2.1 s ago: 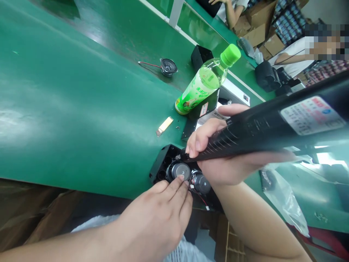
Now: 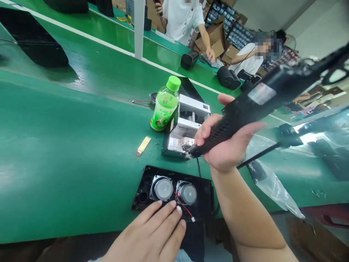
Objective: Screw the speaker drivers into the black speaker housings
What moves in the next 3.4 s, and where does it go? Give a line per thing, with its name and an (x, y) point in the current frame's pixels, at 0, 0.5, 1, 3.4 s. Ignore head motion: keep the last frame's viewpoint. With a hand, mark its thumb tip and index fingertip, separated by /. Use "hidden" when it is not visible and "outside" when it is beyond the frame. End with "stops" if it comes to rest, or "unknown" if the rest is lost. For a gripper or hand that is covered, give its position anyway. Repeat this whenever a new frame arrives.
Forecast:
black electric screwdriver: (248, 108) (247, 171) (231, 165) (243, 161)
left hand: (178, 238)/(184, 226) (150, 217)/(136, 183) (151, 211)/(143, 177) unknown
right hand: (286, 115)/(223, 97) (189, 199)/(152, 175) unknown

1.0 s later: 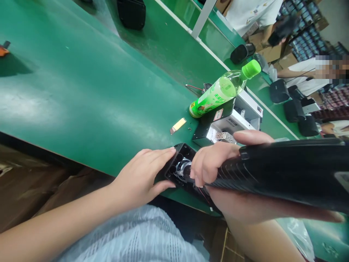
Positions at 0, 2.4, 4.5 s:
black electric screwdriver: hidden (338, 191) (267, 162)
black speaker housing with two drivers: (187, 175) hidden (267, 19)

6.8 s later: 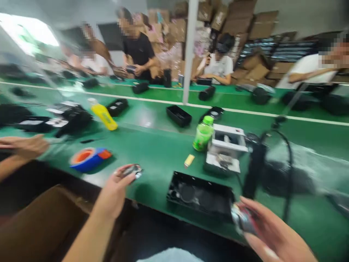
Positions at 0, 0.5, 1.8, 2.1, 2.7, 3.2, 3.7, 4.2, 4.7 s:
round speaker driver with wires: hidden (214, 195) (212, 192) (212, 193) (213, 193) (217, 183) (216, 186) (215, 189) (214, 191)
round speaker driver with wires: (131, 172) (191, 186) (193, 190) (193, 190) (191, 189) (189, 192) (187, 195) (185, 194) (194, 190)
left hand: (135, 168)/(135, 167) (191, 191)/(195, 182) (194, 189)/(193, 188) (194, 191)/(194, 186) (194, 193)/(193, 185) unknown

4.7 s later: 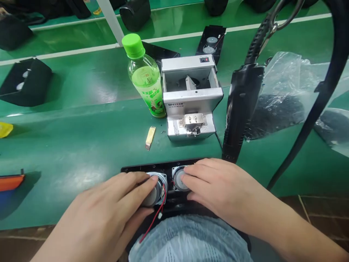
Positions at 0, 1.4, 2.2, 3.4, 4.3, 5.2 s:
black electric screwdriver: (242, 113) (242, 113) (242, 113) (298, 120) hidden hidden
black speaker housing: (170, 186) (170, 186) (170, 186) (170, 186) (159, 183) (165, 186)
round speaker driver with wires: (154, 190) (155, 181) (156, 182) hidden hidden hidden
left hand: (151, 199)/(158, 180) (153, 187)/(156, 176) (151, 185)/(156, 178) unknown
right hand: (191, 191)/(184, 184) (194, 189)/(179, 180) (196, 189)/(179, 179) (329, 106)/(256, 107) unknown

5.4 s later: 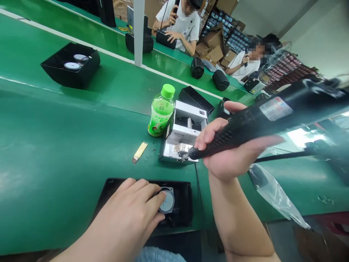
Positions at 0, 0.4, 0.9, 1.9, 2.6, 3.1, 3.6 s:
black electric screwdriver: (259, 120) (284, 183) (257, 173) (249, 190) (258, 122) (286, 211) (258, 231)

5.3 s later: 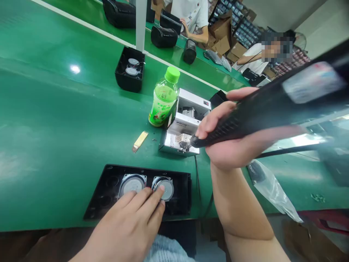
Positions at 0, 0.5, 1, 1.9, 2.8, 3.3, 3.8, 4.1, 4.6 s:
black electric screwdriver: (278, 102) (240, 164) (191, 166) (188, 165) (196, 154) (269, 133) (257, 98) (282, 113) (268, 98)
left hand: (156, 216)/(165, 205) (160, 225)/(168, 210) (162, 221)/(167, 210) (160, 218)/(166, 206) (157, 215)/(164, 206) (150, 220)/(160, 208) (143, 212)/(144, 196) stops
right hand: (295, 115)/(220, 96) (265, 172)/(233, 138) (250, 167)/(174, 139) (217, 171)/(158, 153) (211, 189)/(157, 153) unknown

